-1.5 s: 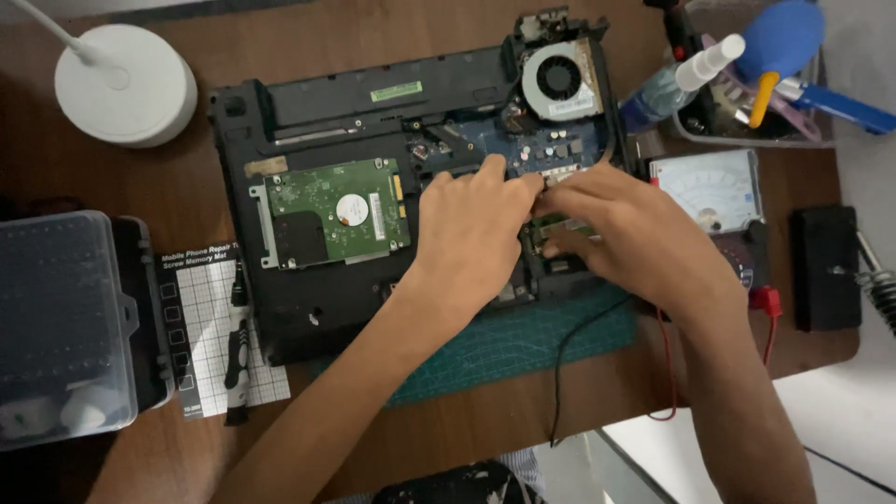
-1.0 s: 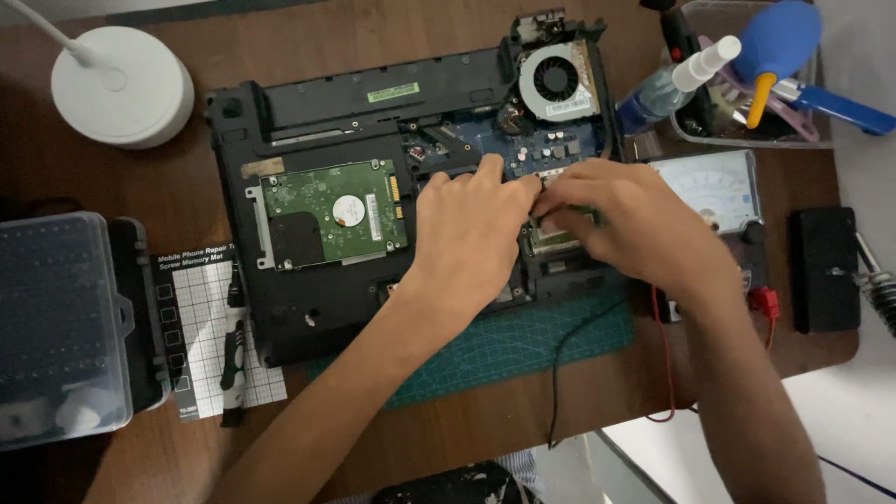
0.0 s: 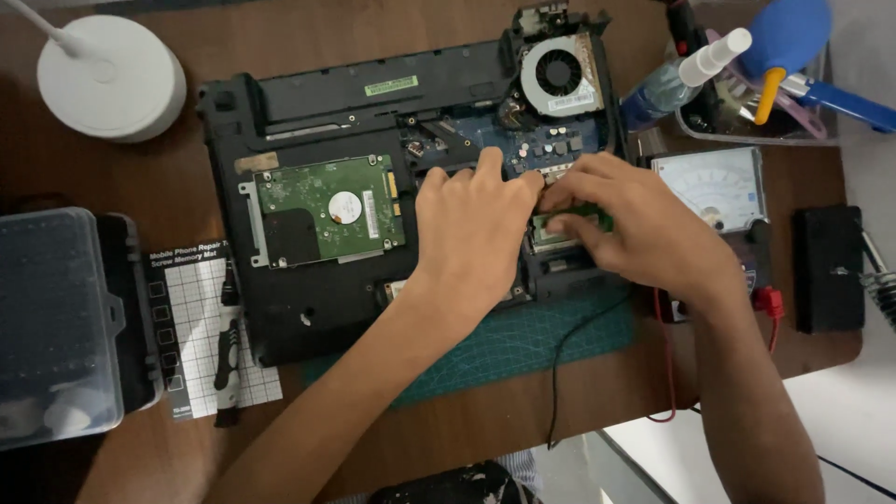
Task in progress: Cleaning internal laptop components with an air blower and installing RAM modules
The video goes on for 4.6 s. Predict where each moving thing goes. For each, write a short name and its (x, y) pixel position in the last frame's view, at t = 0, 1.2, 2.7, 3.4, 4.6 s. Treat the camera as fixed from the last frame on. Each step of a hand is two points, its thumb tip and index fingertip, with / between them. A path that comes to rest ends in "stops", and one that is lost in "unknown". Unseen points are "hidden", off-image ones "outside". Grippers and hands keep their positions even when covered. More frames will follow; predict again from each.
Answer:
green RAM module: (577, 221) (546, 225) (580, 218) stops
left hand: (483, 235)/(514, 210) (487, 220)/(513, 213) (522, 208)/(524, 231) (509, 253)/(523, 222) (519, 250)/(523, 214)
right hand: (557, 224)/(547, 215) (558, 220)/(564, 232) (566, 244)/(557, 208) (585, 210)/(559, 213) (578, 220)/(544, 219)

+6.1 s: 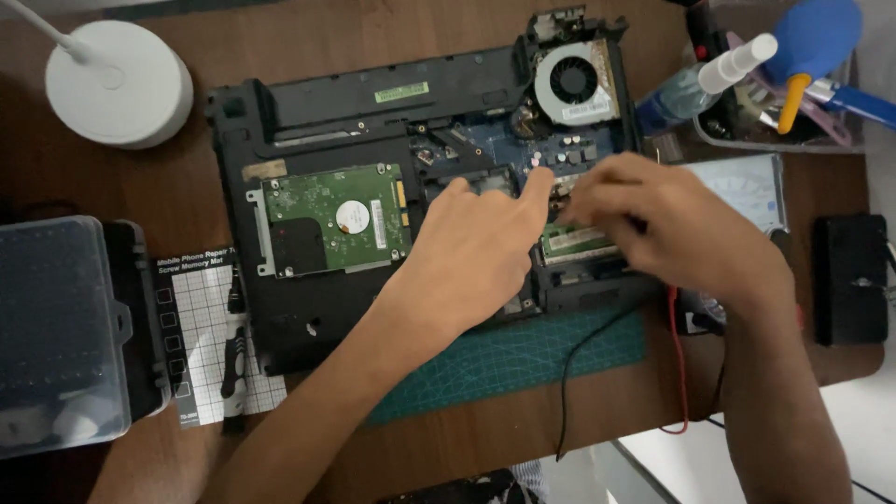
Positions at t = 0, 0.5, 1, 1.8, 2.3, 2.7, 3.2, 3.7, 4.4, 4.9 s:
pink brush with white bristles: (822, 119) (822, 119) (822, 119) (822, 119) (822, 119) (822, 119) (822, 119) (786, 104) (862, 103) outside
left hand: (500, 237)/(538, 186) (571, 271)/(563, 247) (580, 224)/(572, 190) (678, 190)/(730, 120) (683, 208)/(753, 134) (706, 211)/(762, 157) (815, 160)/(836, 185) (818, 152)/(817, 152) (878, 153)/outside (890, 131)/outside
right hand: (598, 222)/(572, 227) (645, 217)/(605, 213) (607, 221)/(587, 215) (725, 184)/(728, 125) (721, 217)/(751, 144) (753, 213)/(812, 146) (825, 157)/(843, 118) (810, 119)/(791, 111) outside outside

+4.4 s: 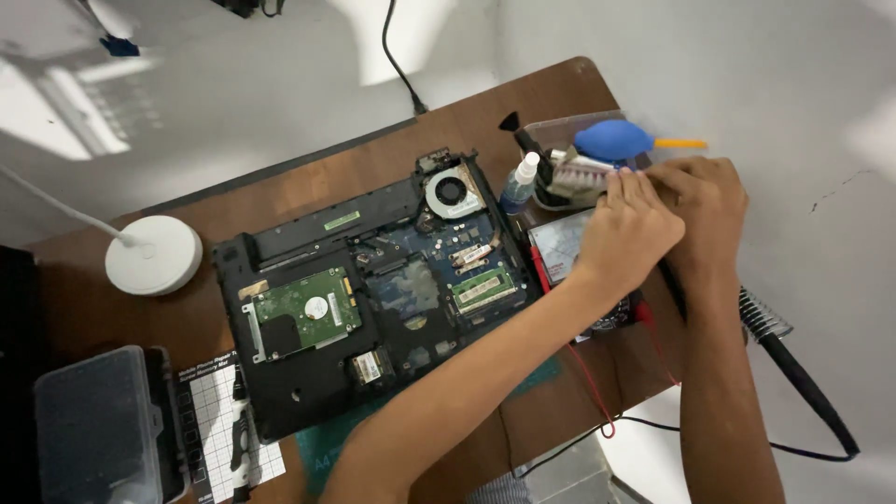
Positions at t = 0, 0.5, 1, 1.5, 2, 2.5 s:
pink brush with white bristles: (616, 169) (631, 164) (625, 162) (626, 149) (509, 170) (344, 243)
left hand: (631, 196)/(639, 172) (621, 184)/(620, 172) (569, 207)/(578, 239) (583, 194)/(586, 202) (499, 223)/(500, 194) (384, 283)/(361, 257)
right hand: (644, 178)/(646, 175) (679, 181)/(667, 169) (668, 180)/(662, 168) (665, 176)/(655, 165) (556, 178)/(557, 179) (397, 231)/(391, 227)

